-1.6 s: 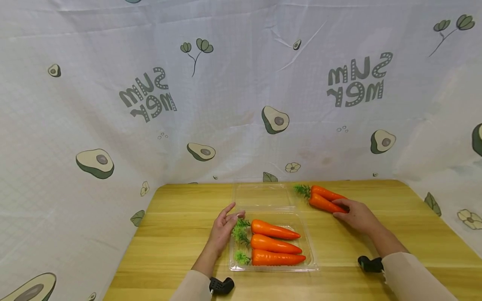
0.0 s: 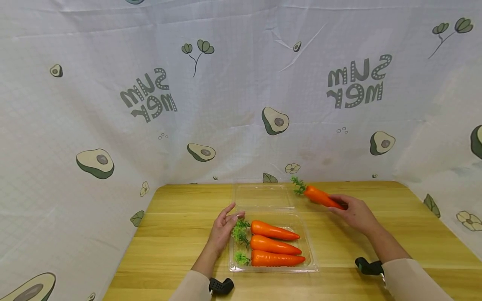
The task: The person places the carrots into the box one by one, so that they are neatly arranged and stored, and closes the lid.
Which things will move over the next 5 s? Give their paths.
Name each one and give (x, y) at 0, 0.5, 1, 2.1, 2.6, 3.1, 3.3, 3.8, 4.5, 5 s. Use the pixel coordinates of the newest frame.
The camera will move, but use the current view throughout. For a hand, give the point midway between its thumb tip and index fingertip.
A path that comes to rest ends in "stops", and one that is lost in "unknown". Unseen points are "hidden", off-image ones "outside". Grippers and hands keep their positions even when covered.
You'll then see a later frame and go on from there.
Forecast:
orange carrot with green top: (320, 196) (316, 197) (311, 199) (296, 208) (284, 220) (271, 235) (269, 242) (269, 245) stops
right hand: (339, 205) (334, 205) (330, 207) (315, 217) (303, 228) (289, 242) (285, 247) (285, 252) (293, 240) (314, 216)

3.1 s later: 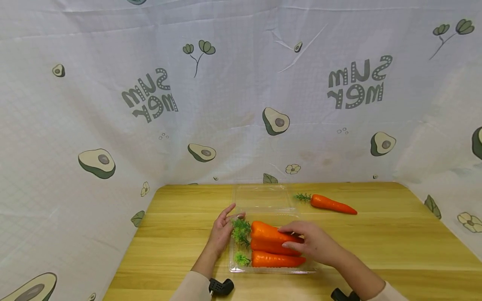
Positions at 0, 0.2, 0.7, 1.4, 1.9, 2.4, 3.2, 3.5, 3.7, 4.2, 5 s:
orange carrot with green top: (271, 236) (269, 243) (269, 246) stops
right hand: (290, 242) (286, 248) (285, 253) (293, 241) (315, 216) (327, 209) (341, 204) (346, 206) (347, 207) (347, 207) (354, 203)

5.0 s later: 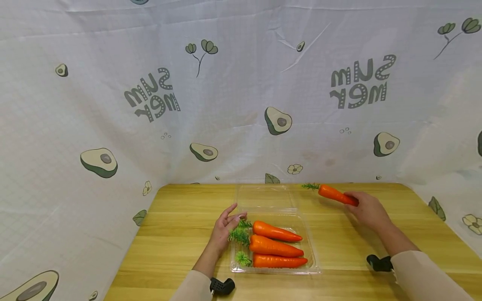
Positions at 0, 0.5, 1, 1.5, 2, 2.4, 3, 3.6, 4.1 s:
orange carrot with green top: (336, 196) (331, 194) (323, 193) (314, 193) (305, 199) (296, 207) (284, 222) (276, 229) (274, 230)
right hand: (356, 203) (351, 202) (341, 201) (332, 202) (324, 209) (315, 216) (304, 231) (296, 236) (293, 237)

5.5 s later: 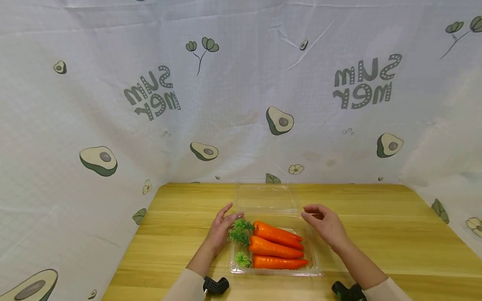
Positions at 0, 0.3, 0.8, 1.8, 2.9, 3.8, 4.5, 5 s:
orange carrot with green top: (273, 248) (273, 248) (273, 248) (269, 242) (269, 235) stops
orange carrot with green top: (275, 234) (275, 234) (275, 234) (273, 229) (273, 222) stops
clear plastic box with hinged lid: (274, 242) (274, 242) (273, 242) (271, 236) (271, 228) stops
left hand: (242, 210) (241, 212) (246, 212) (243, 207) (244, 202) (241, 199) (238, 212) (237, 232)
right hand: (312, 212) (312, 210) (310, 213) (309, 208) (308, 202) (314, 200) (317, 216) (319, 235)

